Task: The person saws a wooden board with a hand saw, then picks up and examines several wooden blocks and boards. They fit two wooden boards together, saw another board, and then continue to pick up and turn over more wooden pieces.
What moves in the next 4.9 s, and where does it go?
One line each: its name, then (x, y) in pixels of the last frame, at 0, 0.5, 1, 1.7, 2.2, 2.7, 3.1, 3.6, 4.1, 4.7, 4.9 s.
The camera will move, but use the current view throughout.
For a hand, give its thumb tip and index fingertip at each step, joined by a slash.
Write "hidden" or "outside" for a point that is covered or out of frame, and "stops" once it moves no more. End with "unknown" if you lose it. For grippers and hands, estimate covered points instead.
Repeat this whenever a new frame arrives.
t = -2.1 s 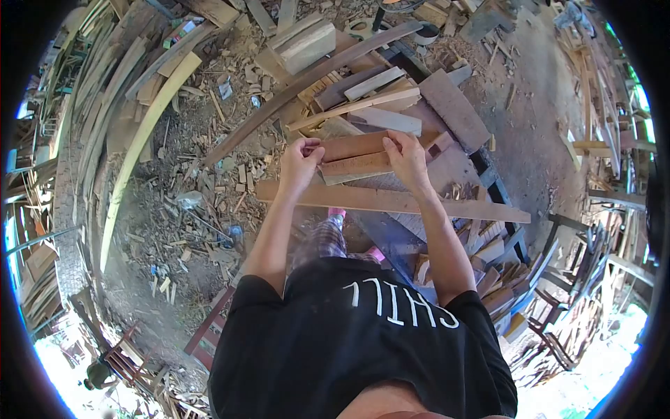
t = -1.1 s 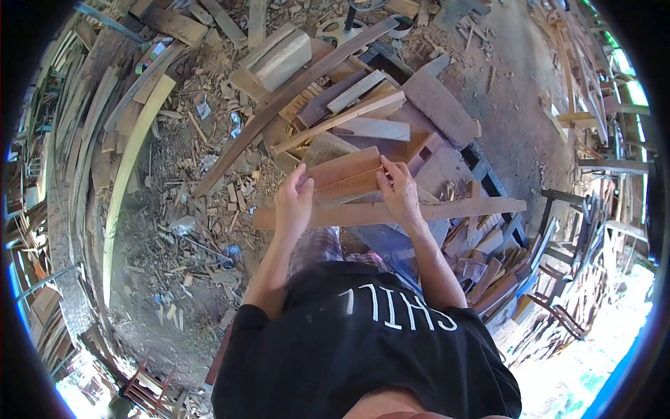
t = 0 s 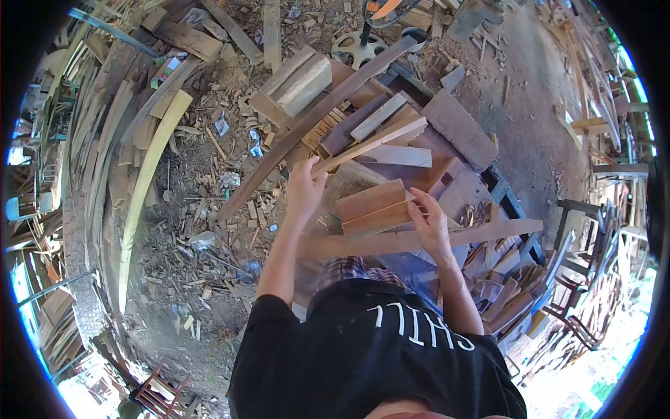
long wooden board with a dark cross line: (370, 145) (370, 137) (352, 141) (387, 190) (365, 204) (311, 219) (304, 223) (326, 209) (334, 207) stops
left hand: (325, 174)/(315, 159) (335, 167)/(325, 163) (320, 155)/(326, 170) (317, 204)/(326, 209) (315, 245)/(322, 236) (305, 204)/(317, 228) (300, 203)/(322, 220) (340, 224)/(329, 193) (333, 222)/(330, 198) (332, 215)/(329, 201) (334, 216)/(330, 203)
right hand: (412, 206)/(413, 191) (429, 221)/(429, 211) (430, 231)/(430, 221) (494, 175)/(483, 156) (467, 174)/(454, 156) (391, 194)/(391, 178) (393, 190)/(393, 180) (499, 234)/(495, 229) (495, 263)/(500, 260) (406, 196)/(407, 184) (406, 195)/(407, 183)

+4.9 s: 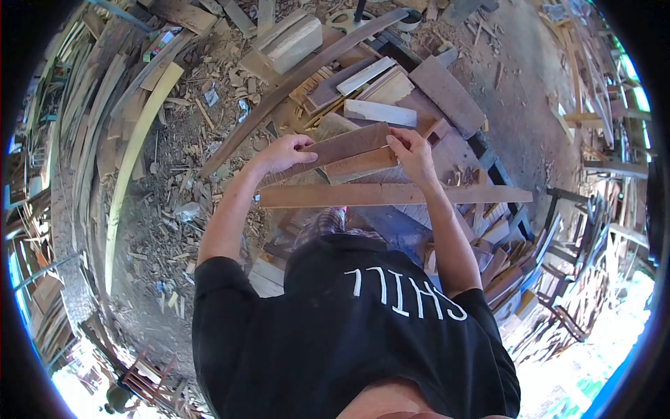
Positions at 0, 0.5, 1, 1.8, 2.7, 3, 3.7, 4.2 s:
left hand: (316, 157)/(313, 148) (317, 157)/(320, 152) (317, 157)/(320, 152) (319, 157)/(319, 150) (333, 167)/(321, 138) (328, 157)/(317, 141) stops
right hand: (390, 138)/(392, 130) (390, 136)/(390, 130) (393, 138)/(390, 132) (402, 134)/(396, 132) (402, 126)/(398, 121) (396, 134)/(392, 125) (397, 140)/(390, 137) (397, 142)/(394, 141)

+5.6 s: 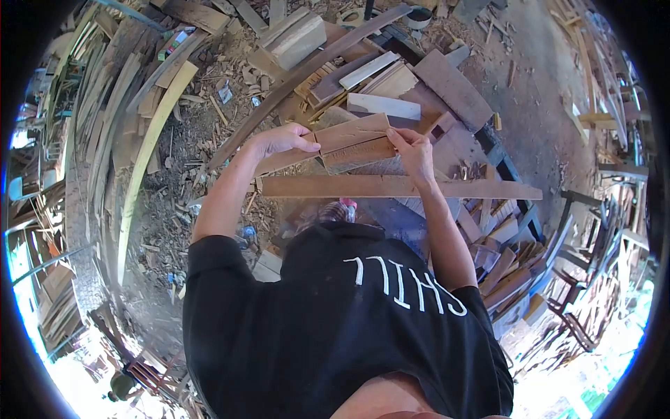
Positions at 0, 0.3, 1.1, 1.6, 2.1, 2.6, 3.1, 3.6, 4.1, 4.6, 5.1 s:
long wooden board with a dark cross line: (312, 144) (311, 144) (310, 146) (312, 145) (320, 133) (384, 94) (414, 99) (412, 97) (397, 96) (397, 98) (388, 116)
left hand: (319, 149)/(319, 147) (318, 149)/(320, 147) (317, 145)/(316, 141) (317, 149)/(319, 146) (330, 127)/(339, 121) (379, 82)/(386, 76) (416, 111)/(407, 72) (414, 116)/(402, 68) (400, 112)/(396, 71) (400, 119)/(392, 77) (378, 99)/(389, 91)
right hand: (390, 132)/(390, 130) (390, 132)/(389, 130) (391, 130)/(389, 131) (393, 130)/(389, 132) (407, 120)/(398, 110) (391, 142)/(374, 133) (416, 149)/(393, 136) (416, 149)/(393, 137) (408, 150)/(391, 139) (410, 156)/(389, 148) (407, 169)/(399, 160)

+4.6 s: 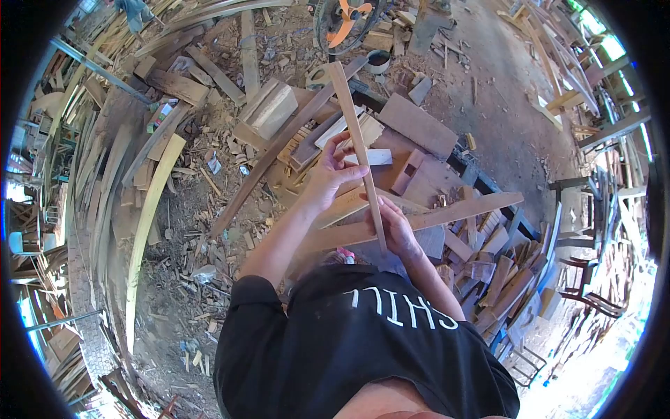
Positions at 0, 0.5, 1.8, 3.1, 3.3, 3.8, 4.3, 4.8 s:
long wooden board with a dark cross line: (360, 152) (356, 169) (322, 180) (318, 195) stops
left hand: (364, 170)/(353, 135) (344, 157)/(352, 148) (286, 191)/(288, 186) (299, 211)/(295, 208) stops
right hand: (381, 198)/(363, 196) (382, 210)/(375, 204) (402, 163)/(394, 162) (384, 163)/(380, 162) (383, 165)/(379, 163) (384, 164)/(380, 162) (382, 167)/(376, 171) (368, 179)/(368, 179)

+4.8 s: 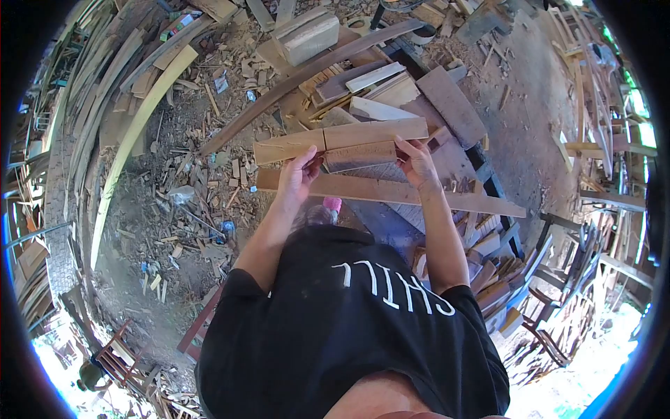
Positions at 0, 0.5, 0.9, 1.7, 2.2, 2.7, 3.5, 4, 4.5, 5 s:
long wooden board with a dark cross line: (340, 136) (341, 134) (373, 129) (396, 128) stops
left hand: (312, 149)/(310, 147) (287, 143)/(289, 143) (291, 135)/(301, 137) (322, 142)/(321, 130) (328, 145)/(323, 126) (328, 146)/(322, 131) (329, 147)/(325, 125) (330, 146)/(326, 129) (324, 142)/(325, 129) (325, 140)/(328, 128)
right hand: (400, 137)/(398, 137) (404, 135)/(402, 133) (434, 130)/(426, 129) (419, 126)/(416, 125) (409, 130)/(410, 127) (404, 129)/(403, 127) (400, 132)/(400, 132) stops

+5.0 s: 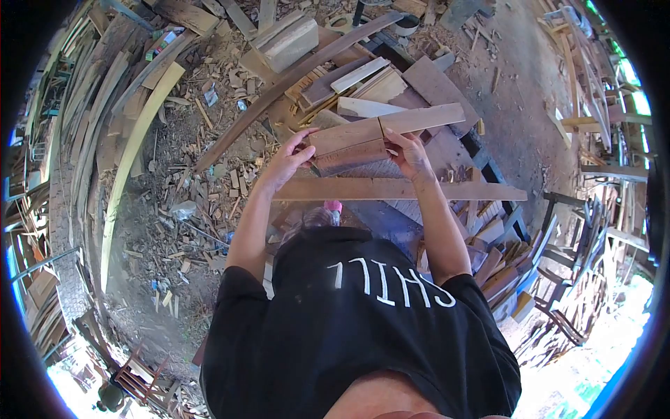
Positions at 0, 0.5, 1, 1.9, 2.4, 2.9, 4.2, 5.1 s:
long wooden board with a dark cross line: (386, 126) (387, 125) (389, 123) (437, 137) (429, 134) (459, 182) (457, 205) (439, 164)
short reddish-brown wooden block: hidden hidden hidden (343, 131) (343, 124) (363, 126) (317, 40) (327, 49)
short reddish-brown wooden block: (353, 156) (353, 156) (353, 156) (353, 156) (353, 156) (368, 152) (327, 54) (336, 60)
left hand: (313, 145)/(315, 132) (348, 128)/(346, 124) (353, 138)/(355, 117) (323, 149)/(322, 130) (331, 141)/(322, 118) (352, 169)/(371, 118) (320, 66)/(309, 31) (396, 190)/(398, 157)
right hand: (389, 131)/(388, 130) (389, 129)/(388, 130) (390, 127)/(389, 129) (447, 147)/(442, 145) (440, 142)/(436, 143) (466, 190)/(464, 190) (458, 211)/(458, 210) (419, 178)/(412, 175)

